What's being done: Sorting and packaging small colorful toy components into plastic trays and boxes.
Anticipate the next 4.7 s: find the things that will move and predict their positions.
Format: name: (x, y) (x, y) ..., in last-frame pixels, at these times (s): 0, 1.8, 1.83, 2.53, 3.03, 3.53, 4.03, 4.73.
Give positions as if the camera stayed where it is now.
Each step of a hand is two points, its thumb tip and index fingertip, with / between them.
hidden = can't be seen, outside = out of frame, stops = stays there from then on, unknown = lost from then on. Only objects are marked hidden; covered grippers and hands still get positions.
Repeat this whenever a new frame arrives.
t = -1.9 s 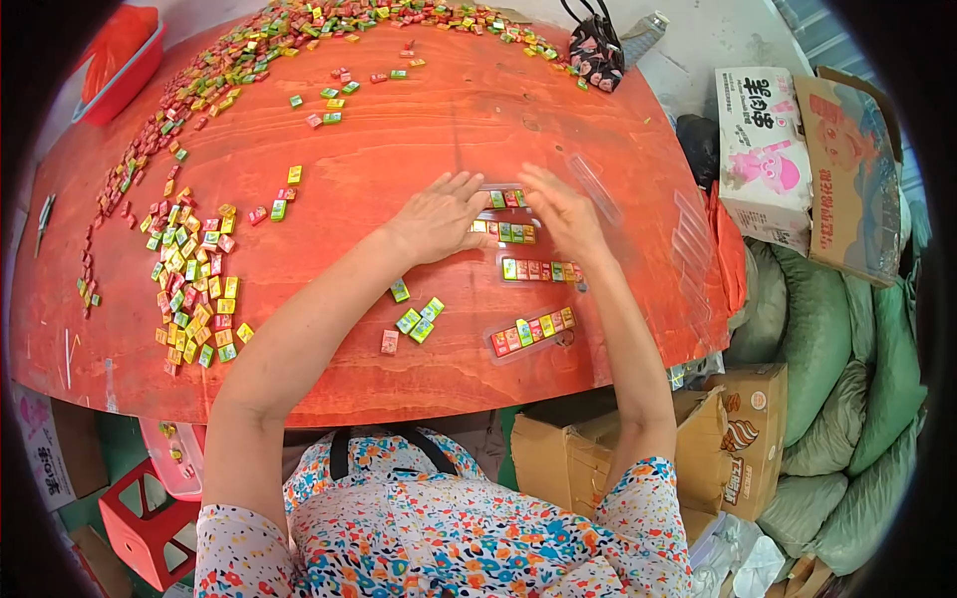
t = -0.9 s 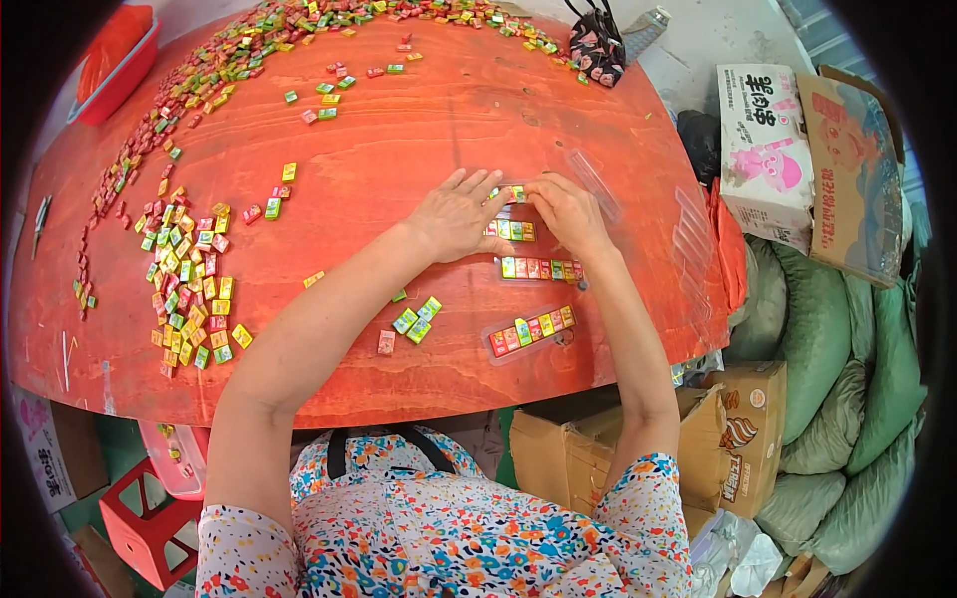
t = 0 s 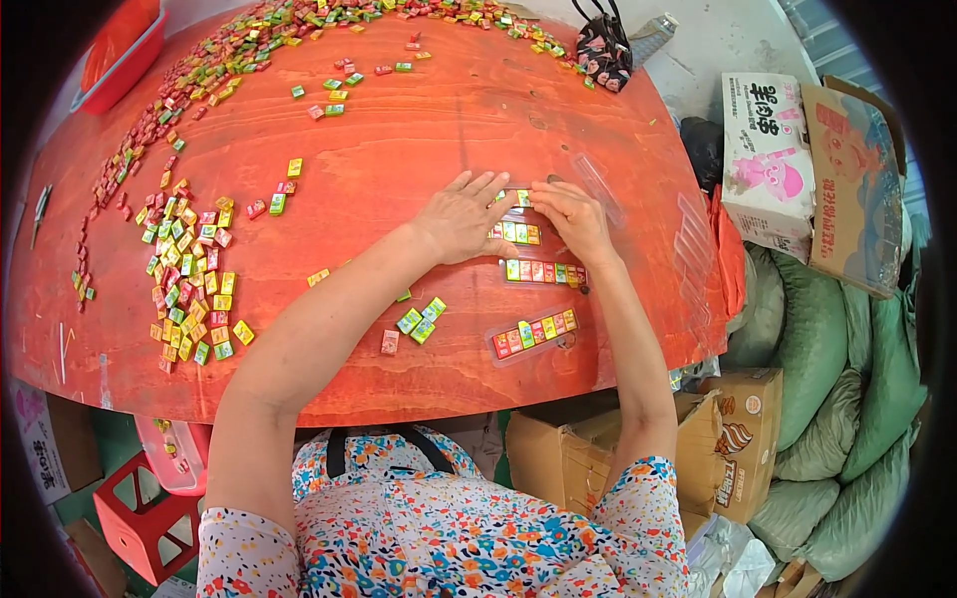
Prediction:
clear tray filled with colorful blocks: (534, 333) (537, 310) (542, 301) (537, 269) (492, 225) (512, 194) (543, 232) (676, 443)
clear tray filled with colorful blocks: (544, 272) (544, 272) (544, 272) (538, 278) (493, 232) (512, 198) (547, 236) (682, 450)
clear tray filled with colorful blocks: (510, 233) (510, 233) (510, 233) (510, 233) (497, 241) (516, 201) (563, 244) (688, 456)
clear tray filled with colorful blocks: (516, 197) (516, 197) (516, 197) (516, 197) (516, 197) (514, 204) (554, 245) (682, 454)
left hand: (513, 254)/(509, 191) (501, 305)/(492, 291) (504, 294)/(496, 280) (510, 256)/(487, 243) (455, 215)/(431, 205) (481, 183)/(456, 188) (495, 207)/(489, 209) (602, 384)/(620, 358)
right hand: (535, 206)/(532, 195) (581, 301)/(588, 291) (584, 292)/(591, 283) (572, 264)/(579, 253) (530, 227)/(542, 217) (547, 186)/(544, 192) (571, 231)/(563, 225) (692, 466)/(688, 456)

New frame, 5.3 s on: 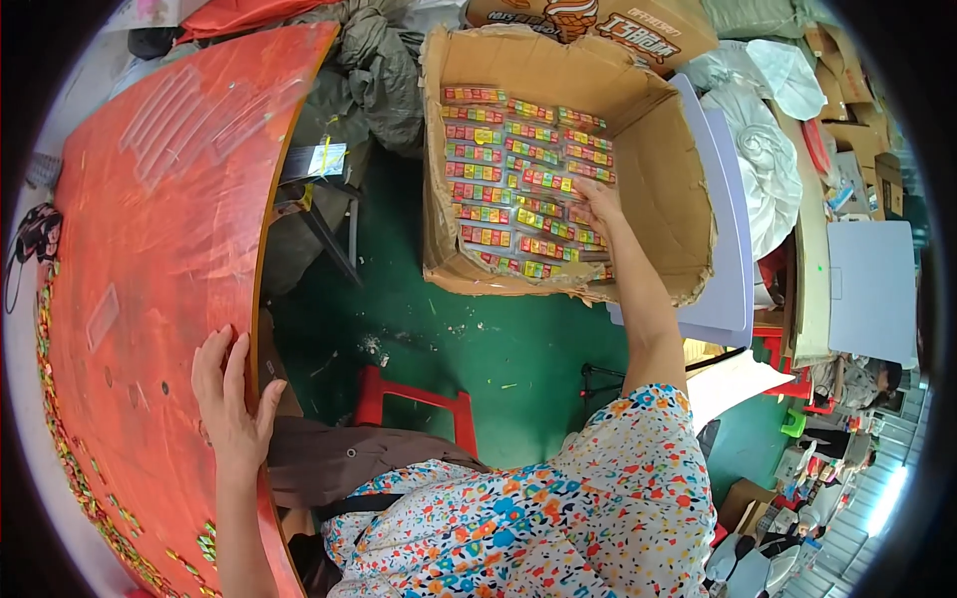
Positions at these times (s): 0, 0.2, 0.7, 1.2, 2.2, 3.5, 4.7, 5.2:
clear plastic tray: hidden hidden hidden hidden hidden hidden (197, 126) (200, 179)
clear plastic tray: hidden hidden hidden hidden hidden hidden (233, 155) (235, 213)
left hand: (269, 379)/(238, 335) (269, 381)/(238, 337) (270, 381)/(238, 338) (285, 377)/(246, 329) (258, 566)/(228, 583) unknown
right hand: (573, 179)/(571, 179) (567, 187)/(565, 189) (550, 200)/(541, 188) (557, 165)/(554, 150) (269, 547)/(225, 550) (156, 175)/(151, 140) (205, 144)/(204, 109) (204, 199)/(199, 172)

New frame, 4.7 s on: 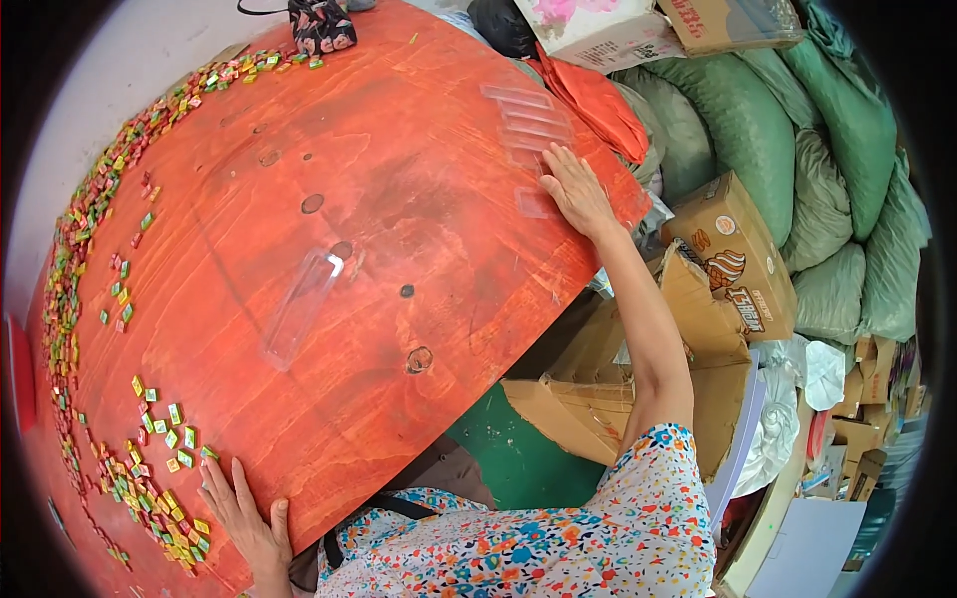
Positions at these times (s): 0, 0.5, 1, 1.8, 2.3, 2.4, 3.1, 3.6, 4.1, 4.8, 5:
clear plastic tray: (538, 158) (514, 193) (338, 331) (251, 391) stops
clear plastic tray: hidden hidden (349, 355) (293, 362) stops
clear plastic tray: (538, 203) (522, 241) (387, 391) (309, 400) stops
right hand: (539, 178)/(544, 152) (523, 213)/(525, 191) (372, 362)/(355, 326) (350, 320)/(357, 259) (283, 304)/(267, 271) (289, 293)/(269, 272) (292, 248)/(266, 227) (301, 193)/(305, 195) (292, 246)/(288, 226) (182, 495)/(149, 474) (222, 505)/(186, 486)

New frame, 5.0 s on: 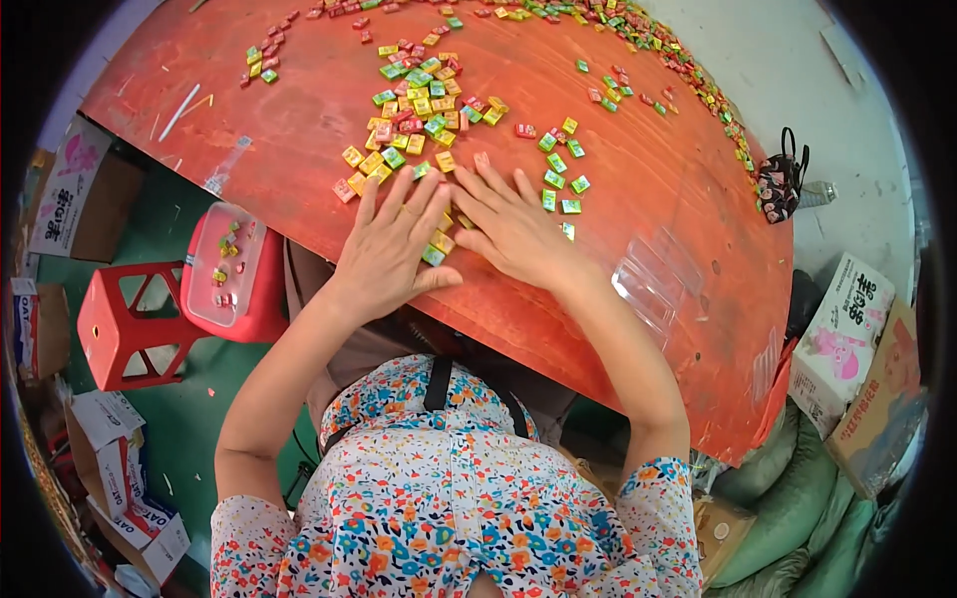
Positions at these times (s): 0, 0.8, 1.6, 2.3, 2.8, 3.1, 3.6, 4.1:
row of mixed yellow, green and red blocks: hidden hidden hidden (459, 270) (461, 273) (458, 279) (475, 270) (436, 279)
left hand: (457, 280)/(441, 187) (304, 452)/(300, 452) (349, 454)/(366, 446) (232, 331)/(230, 323) (417, 282)/(408, 257) (435, 298)/(413, 284) (461, 287)/(442, 262) (426, 308)/(411, 269)
right hand: (458, 233)/(454, 181) (528, 272)/(522, 250) (533, 254)/(524, 233) (519, 296)/(520, 271) (513, 277)/(515, 253) (491, 288)/(481, 262) (484, 285)/(499, 258) (445, 295)/(451, 263)

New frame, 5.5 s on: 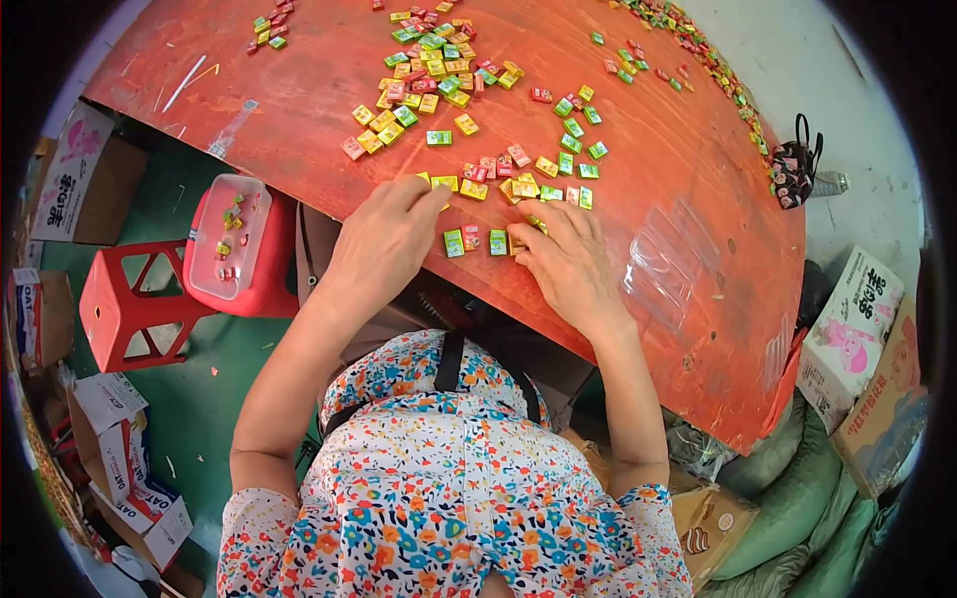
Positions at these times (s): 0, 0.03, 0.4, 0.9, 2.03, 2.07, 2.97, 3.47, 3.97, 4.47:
row of mixed yellow, green and red blocks: (484, 241) (483, 241) (473, 239) (485, 244) (499, 243) (498, 243) (680, 235) (700, 246) (693, 236) (693, 236)
left hand: (426, 218)/(443, 191) (426, 218)/(441, 192) (430, 249)/(424, 230) (462, 266)/(454, 218) (461, 264)/(461, 215) (462, 263)/(462, 216) (674, 230)/(677, 212) (659, 278)/(682, 218) (598, 209)/(626, 151) (446, 233)/(455, 176)
right hand: (522, 257)/(517, 229) (521, 258)/(515, 229) (480, 188)/(458, 165) (535, 269)/(537, 240) (535, 264)/(536, 230) (528, 264)/(528, 230) (689, 253)/(696, 235) (672, 265)/(688, 232) (647, 233)/(664, 196) (519, 275)/(516, 213)

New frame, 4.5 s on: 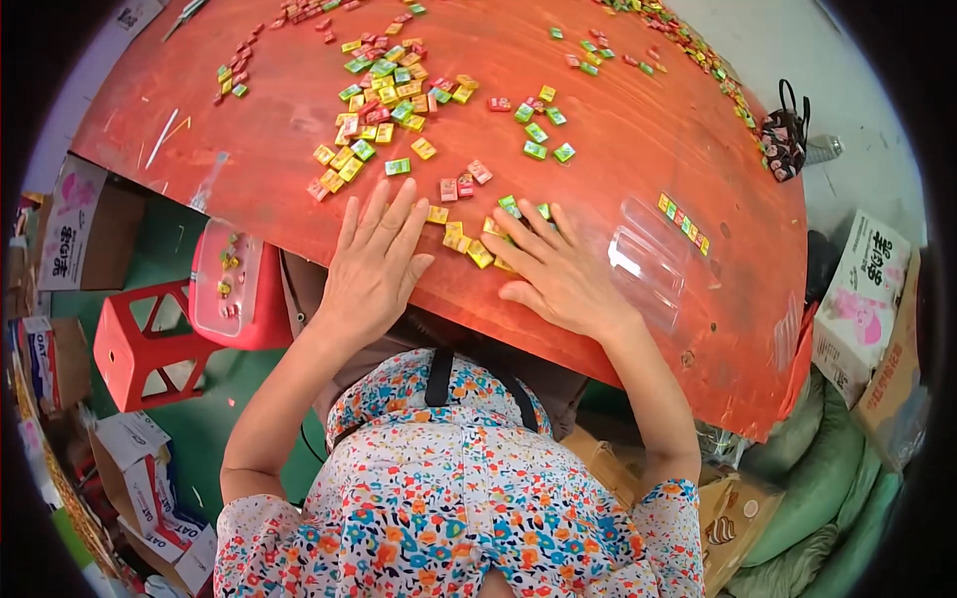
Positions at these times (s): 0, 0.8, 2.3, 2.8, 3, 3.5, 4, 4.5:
row of red blocks with yellow and green ends: (465, 182) (474, 183) (500, 309) (497, 300) stops
left hand: (422, 257)/(422, 201) (428, 276)/(416, 267) (487, 316)/(487, 294) (479, 264)/(472, 251) (456, 298)/(460, 281) (515, 253)/(524, 231) (444, 301)/(453, 274) (467, 320)/(464, 277)
right hand: (500, 291)/(491, 228) (486, 195)/(476, 170) (508, 318)/(503, 284) (529, 275)/(517, 252) (539, 305)/(533, 279) (559, 252)/(562, 228) (563, 299)/(557, 271) (522, 314)/(521, 272)

